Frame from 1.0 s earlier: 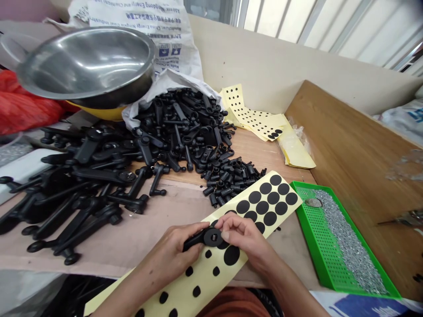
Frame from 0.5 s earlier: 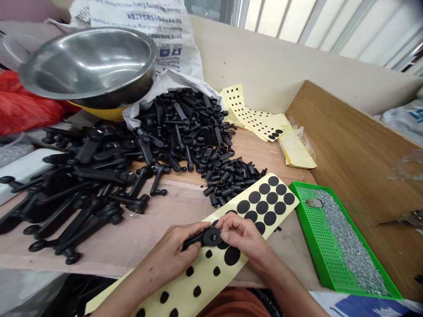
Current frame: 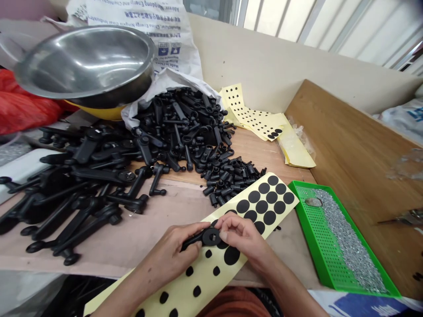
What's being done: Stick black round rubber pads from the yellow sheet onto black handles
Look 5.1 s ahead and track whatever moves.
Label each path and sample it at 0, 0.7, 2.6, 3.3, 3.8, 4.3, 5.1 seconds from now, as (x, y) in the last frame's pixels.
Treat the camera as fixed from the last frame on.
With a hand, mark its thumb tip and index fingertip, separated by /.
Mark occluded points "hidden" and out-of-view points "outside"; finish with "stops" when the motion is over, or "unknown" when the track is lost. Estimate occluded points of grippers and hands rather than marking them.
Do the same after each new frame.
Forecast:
yellow sheet of black pads: (205, 260) (205, 260) (204, 255) (202, 251) (210, 254) (220, 258) (220, 258)
black crank handle: (157, 180) (157, 180) (157, 180) (157, 180) (157, 180) (174, 192) (203, 235)
black round rubber pad: (231, 255) (231, 255) (231, 255) (230, 260) (234, 256) (238, 250) (233, 236)
left hand: (197, 244)/(213, 228) (204, 238)/(215, 227) unknown
right hand: (220, 236)/(226, 239) (221, 236)/(225, 239) (245, 250)/(237, 253) (241, 255)/(238, 263) unknown

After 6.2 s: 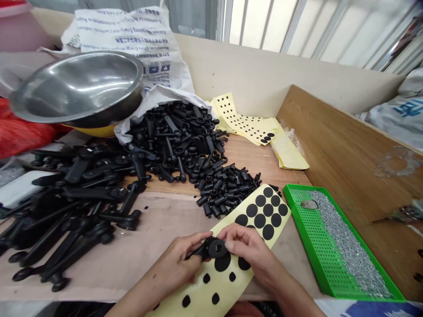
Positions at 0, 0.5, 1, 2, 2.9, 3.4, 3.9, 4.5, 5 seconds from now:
yellow sheet of black pads: (215, 270) (215, 270) (215, 270) (215, 270) (215, 270) (215, 270) (209, 273) (200, 266) (202, 264)
black crank handle: (201, 250) (200, 251) (200, 251) (200, 251) (196, 278) (195, 266) hidden hidden hidden
black round rubber pad: (217, 248) (214, 249) (213, 248) (211, 249) (210, 253) (199, 260) hidden hidden hidden
left hand: (200, 264)/(216, 237) (200, 264)/(219, 237) (201, 263)/(217, 236) (212, 248)/(213, 249) (204, 256)/(209, 240) (193, 270)/(198, 253) (195, 309)/(207, 290) (213, 276)/(225, 261) (209, 280)/(218, 273)
right hand: (226, 245)/(232, 251) (223, 246)/(228, 251) (223, 247)/(227, 251) (222, 247)/(221, 252) (217, 244)/(204, 241) (213, 249)/(203, 242) (233, 261)/(224, 255) (235, 255)/(228, 260) (233, 267)/(229, 277)

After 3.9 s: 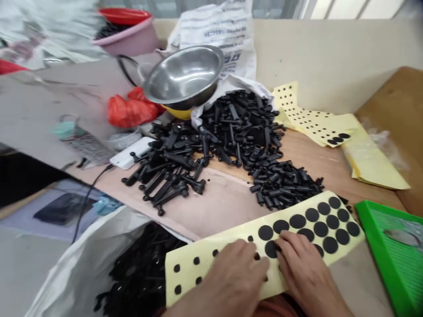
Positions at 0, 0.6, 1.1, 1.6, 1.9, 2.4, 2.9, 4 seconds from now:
yellow sheet of black pads: (261, 251) (256, 242) (260, 240) (267, 240) (282, 248) stops
black crank handle: (193, 183) (193, 183) (193, 183) (186, 178) (235, 209) (243, 217) (252, 226) (253, 228)
black crank handle: (199, 169) (199, 169) (199, 169) (200, 167) (223, 183) stops
black round rubber pad: (271, 249) (271, 249) (269, 252) (271, 260) (278, 250) (280, 239) (272, 230) (267, 233)
left hand: (247, 274)/(258, 264) (260, 256)/(272, 249) (257, 258)/(266, 256) (201, 192)/(206, 184) (226, 209)/(240, 197) (248, 222)/(255, 213) (250, 236)/(269, 222) (259, 234)/(269, 226)
right hand: (282, 253)/(272, 244) (284, 248)/(276, 249) (283, 258)/(279, 264) (289, 265)/(293, 267) (293, 256)/(299, 260) (294, 245)/(298, 248) (284, 235)/(287, 238) (279, 235)/(283, 238)

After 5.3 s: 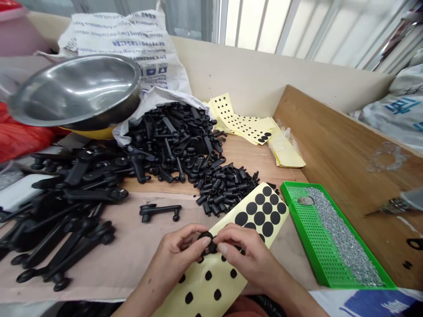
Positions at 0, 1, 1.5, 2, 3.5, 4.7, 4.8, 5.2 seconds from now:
yellow sheet of black pads: (215, 268) (215, 268) (215, 268) (200, 274) (213, 267) stops
black crank handle: (200, 244) (203, 263) (174, 304) hidden hidden hidden hidden hidden
black crank handle: (160, 210) (160, 210) (160, 210) (160, 210) (156, 209) (198, 235) (197, 236) (201, 244)
black round rubber pad: (208, 241) (193, 255) (163, 306) hidden hidden hidden hidden hidden
black round rubber pad: (213, 244) (213, 244) (213, 244) (213, 244) (207, 265) (220, 239) (219, 238) (214, 242)
left hand: (210, 239)/(209, 236) (190, 247)/(191, 239) (175, 273)/(170, 284) unknown
right hand: (220, 247)/(213, 252) (202, 281)/(192, 232) outside/(169, 267) (220, 245)/(214, 249) (225, 261)/(221, 266) (228, 240)/(234, 242) (227, 241)/(233, 241) (224, 242)/(229, 244)

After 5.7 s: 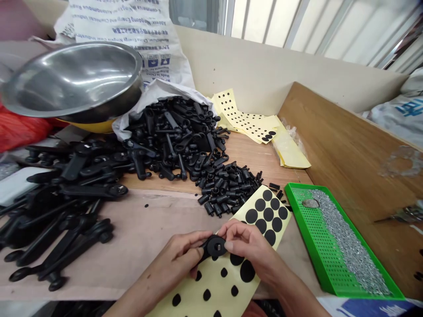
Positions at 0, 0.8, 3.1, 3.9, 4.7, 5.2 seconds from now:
yellow sheet of black pads: (215, 268) (215, 268) (217, 284) (206, 271) (201, 268) (209, 270)
black round rubber pad: hidden hidden (229, 243) (229, 243) (208, 250) (214, 265)
right hand: (226, 247)/(232, 249) (224, 249)/(231, 249) (235, 262)/(229, 254) (226, 245)/(218, 247) (221, 250)/(219, 261) (229, 257)/(225, 264)

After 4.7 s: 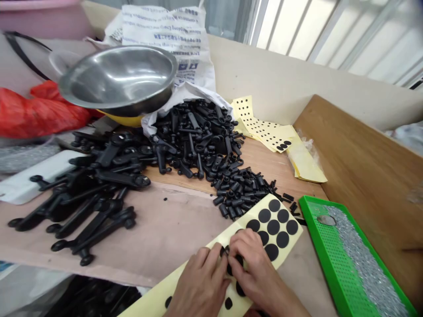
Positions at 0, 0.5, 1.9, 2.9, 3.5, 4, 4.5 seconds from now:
yellow sheet of black pads: (221, 269) (235, 272) stops
black crank handle: (106, 232) (111, 226) (208, 255) (220, 259) (217, 259) (219, 258) (221, 255)
black round rubber pad: (225, 252) (228, 269) (246, 241) (235, 252) (234, 252) stops
left hand: (222, 273)/(231, 263) (122, 232)/(121, 216) (216, 241)/(219, 233) (224, 246)/(229, 239) (223, 249)/(226, 238) (227, 252)/(228, 239) (232, 251)/(229, 245)
right hand: (237, 254)/(236, 265) (243, 263)/(240, 269) (254, 241)/(254, 246) (246, 251)/(250, 258) (244, 251)/(247, 259) (242, 251)/(247, 258) (244, 254)/(247, 265)

